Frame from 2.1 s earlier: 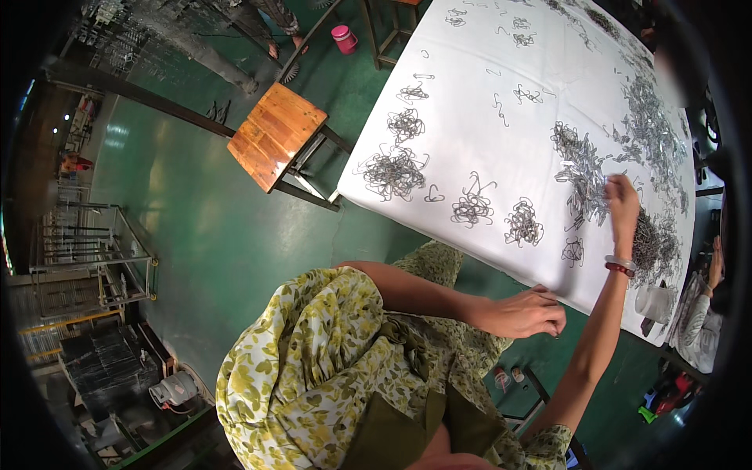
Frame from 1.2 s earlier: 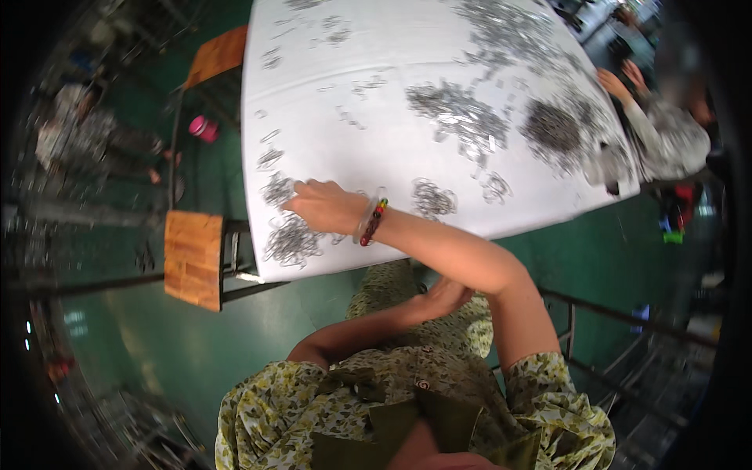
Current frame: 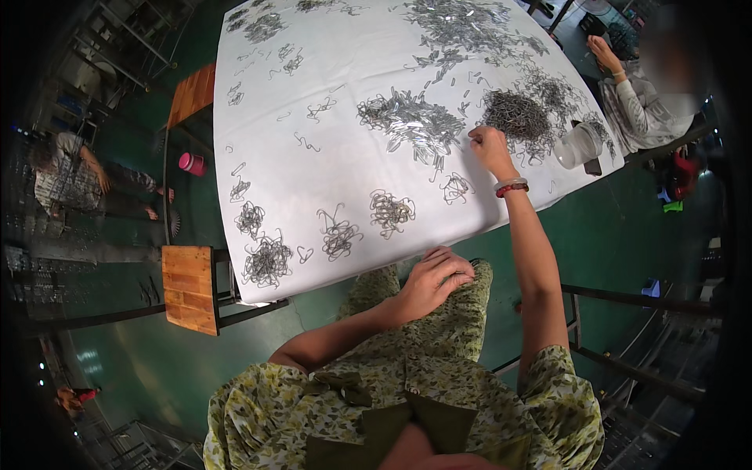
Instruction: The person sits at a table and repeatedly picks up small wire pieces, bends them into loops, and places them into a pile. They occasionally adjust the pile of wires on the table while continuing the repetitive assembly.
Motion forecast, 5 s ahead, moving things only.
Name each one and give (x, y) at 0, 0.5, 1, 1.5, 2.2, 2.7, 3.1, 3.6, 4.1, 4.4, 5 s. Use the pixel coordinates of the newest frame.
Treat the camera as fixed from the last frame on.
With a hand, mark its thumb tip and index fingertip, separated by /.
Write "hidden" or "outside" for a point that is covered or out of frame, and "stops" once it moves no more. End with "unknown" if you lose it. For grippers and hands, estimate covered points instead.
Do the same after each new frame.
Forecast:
chain of wire hooks and metal tabs: hidden hidden hidden (497, 259) (483, 237) (472, 250) (478, 249) (478, 256) (476, 245) (469, 247) (457, 250)
left hand: (467, 279)/(466, 273) (469, 279)/(469, 274) (475, 276)/(475, 272) (488, 259)/(489, 251) (473, 244)/(474, 238) (424, 169)/(417, 165) (439, 168)/(432, 165) (495, 238)/(495, 230) (478, 234)/(480, 231) (471, 231)/(473, 229) (471, 224)/(472, 218)
right hand: (477, 143)/(472, 136) (490, 168)/(488, 160) (487, 173)/(486, 167) (501, 265)/(504, 259) (498, 247)/(498, 238) (489, 240)/(493, 228) (497, 240)/(497, 227) (496, 237)/(498, 224) (502, 218)/(505, 203) (465, 145)/(463, 134) (495, 213)/(495, 207)

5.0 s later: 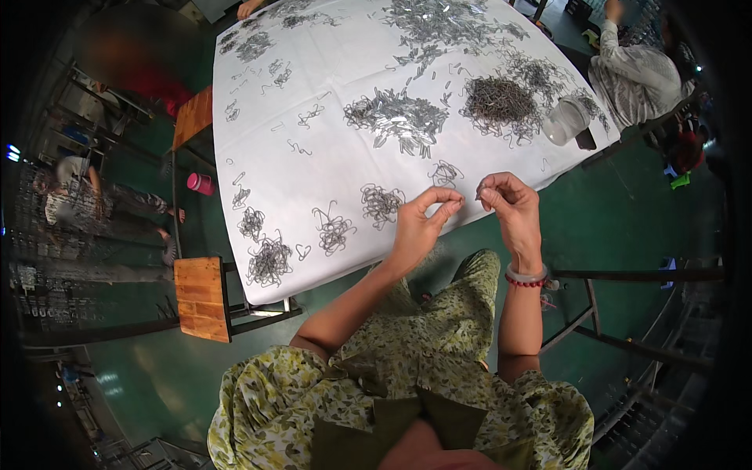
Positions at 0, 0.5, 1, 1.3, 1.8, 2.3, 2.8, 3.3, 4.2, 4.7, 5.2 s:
chain of wire hooks and metal tabs: (445, 231) (451, 222) (464, 205) (463, 208) (464, 216) (461, 228) (456, 235) (466, 211) (451, 215) (457, 209) (447, 213)
left hand: (457, 204)/(458, 198) (460, 205)/(461, 200) (459, 211)/(460, 202) (456, 205)/(456, 194) (423, 129)/(421, 129) (404, 133)/(408, 136) (474, 211)/(473, 206) (464, 208)/(461, 201) (446, 214)/(445, 207) (459, 202)/(459, 195) (421, 172)/(423, 161)
right hand: (479, 190)/(479, 184) (474, 200)/(477, 194) (474, 201)/(477, 195) (475, 204)/(479, 199) (478, 212)/(482, 204) (486, 213)/(488, 202) (479, 213)/(483, 200) (474, 212)/(475, 201) (440, 149)/(437, 144) (474, 202)/(474, 191) (479, 206)/(480, 197)

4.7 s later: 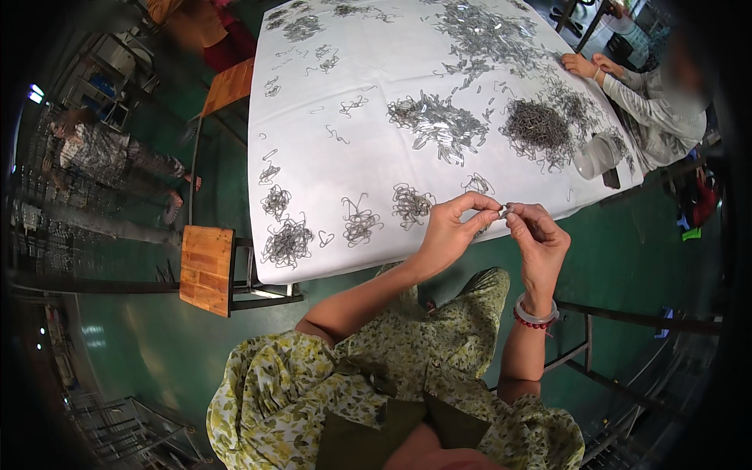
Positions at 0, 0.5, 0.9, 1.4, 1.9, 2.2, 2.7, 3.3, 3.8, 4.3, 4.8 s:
chain of wire hooks and metal tabs: (490, 222) (481, 224) (486, 226) (483, 236) (473, 247) (469, 250) (487, 247) (560, 264) (674, 402) hidden hidden
small wire hook: hidden hidden hidden (387, 127) (374, 121) (410, 139) (509, 221) hidden hidden hidden hidden
left hand: (493, 215)/(494, 209) (460, 180)/(463, 170) (402, 128)/(402, 127) (384, 127)/(382, 127) (372, 123)/(371, 124) (408, 140)/(408, 142) (507, 222)/(505, 220) (574, 194)/(573, 198) (657, 297)/(690, 257) (482, 250)/(486, 246) (479, 246)/(485, 242)
right hand: (509, 218)/(511, 207) (512, 223)/(514, 214) (515, 225)/(523, 207) (515, 225)/(521, 209) (513, 227)/(517, 214) (507, 232)/(510, 220) (507, 234)/(511, 222) (575, 243)/(589, 228) unknown

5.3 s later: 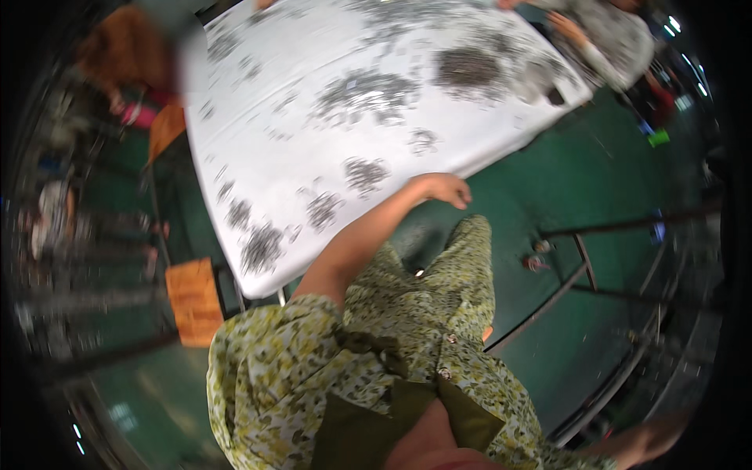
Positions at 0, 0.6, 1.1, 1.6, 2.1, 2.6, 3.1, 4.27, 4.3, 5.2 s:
short chain of wire hooks and metal tabs: hidden hidden (341, 134) (410, 144) (387, 147) (370, 142) (403, 143) (438, 152) (438, 156) (454, 148)
small flat metal tab: hidden hidden hidden hidden hidden (392, 113) (405, 134) hidden hidden hidden
left hand: (461, 210)/(468, 198) (344, 130)/(341, 129) (341, 132)/(342, 134) (407, 144)/(406, 144) (378, 150)/(377, 149) (367, 145)/(364, 143) (397, 148)/(399, 145) (276, 144)/(272, 143) (270, 145)/(267, 145) (252, 216)/(255, 205)

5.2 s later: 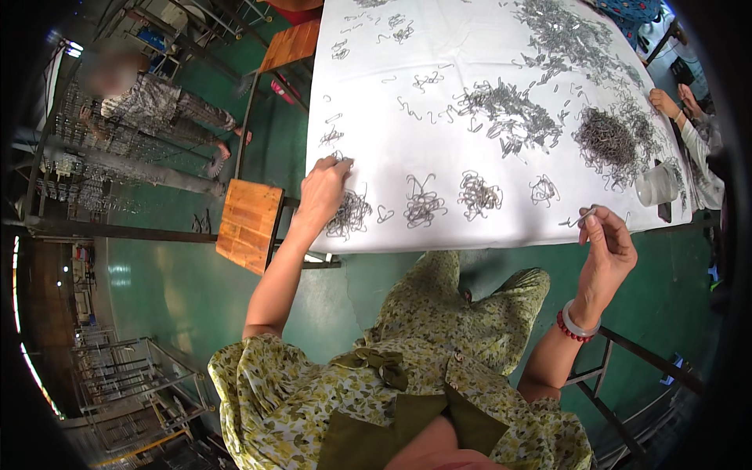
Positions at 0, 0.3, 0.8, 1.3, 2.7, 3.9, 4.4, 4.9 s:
short chain of wire hooks and metal tabs: (575, 220) (577, 230) (564, 246) (563, 239) (545, 230) (543, 252) (533, 267) (549, 259)
left hand: (348, 175)/(355, 166) (426, 115)/(430, 111) (489, 173)/(494, 170) (554, 248)/(556, 239) (534, 230)/(537, 224) (405, 120)/(407, 116) (501, 187)/(503, 183) (543, 265)/(545, 259)
right hand: (590, 216)/(595, 206) (588, 228)/(596, 218) (580, 250)/(589, 238) (564, 247)/(571, 235) (551, 234)/(555, 226) (556, 252)/(561, 243) (545, 267)/(550, 255) (550, 265)/(557, 255)

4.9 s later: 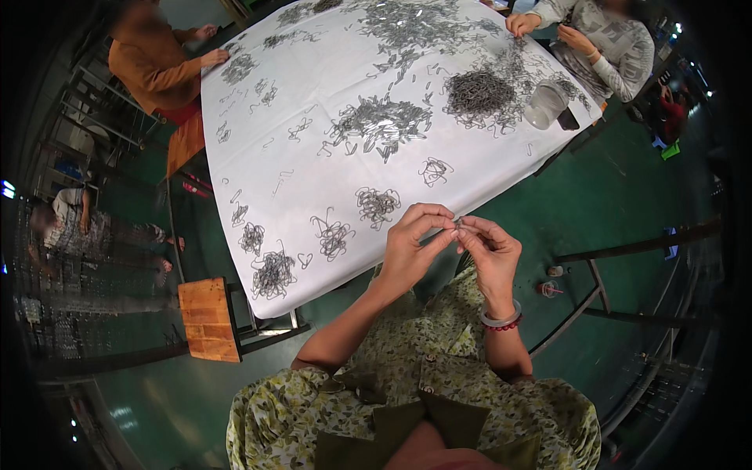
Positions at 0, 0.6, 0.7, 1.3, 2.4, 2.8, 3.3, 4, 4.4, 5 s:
short chain of wire hooks and metal tabs: (456, 226) (447, 225) (442, 223) (433, 233) (453, 217) (458, 224) (465, 222) (450, 229) (438, 229) (462, 209)
left hand: (452, 234)/(451, 227) (442, 226)/(443, 216) (438, 226)/(439, 215) (435, 220)/(433, 213) (320, 149)/(316, 148) (345, 157)/(346, 154) (463, 226)/(463, 219) (445, 227)/(445, 221) (440, 218)/(437, 212) (454, 215)/(454, 210)
right hand: (460, 231)/(463, 218) (431, 136)/(428, 132) (424, 135)/(420, 133) (449, 163)/(447, 154) (466, 206)/(468, 192) (474, 219)/(475, 206) (469, 227)/(472, 213) (428, 142)/(422, 141) (454, 168)/(453, 162) (468, 204)/(470, 198)

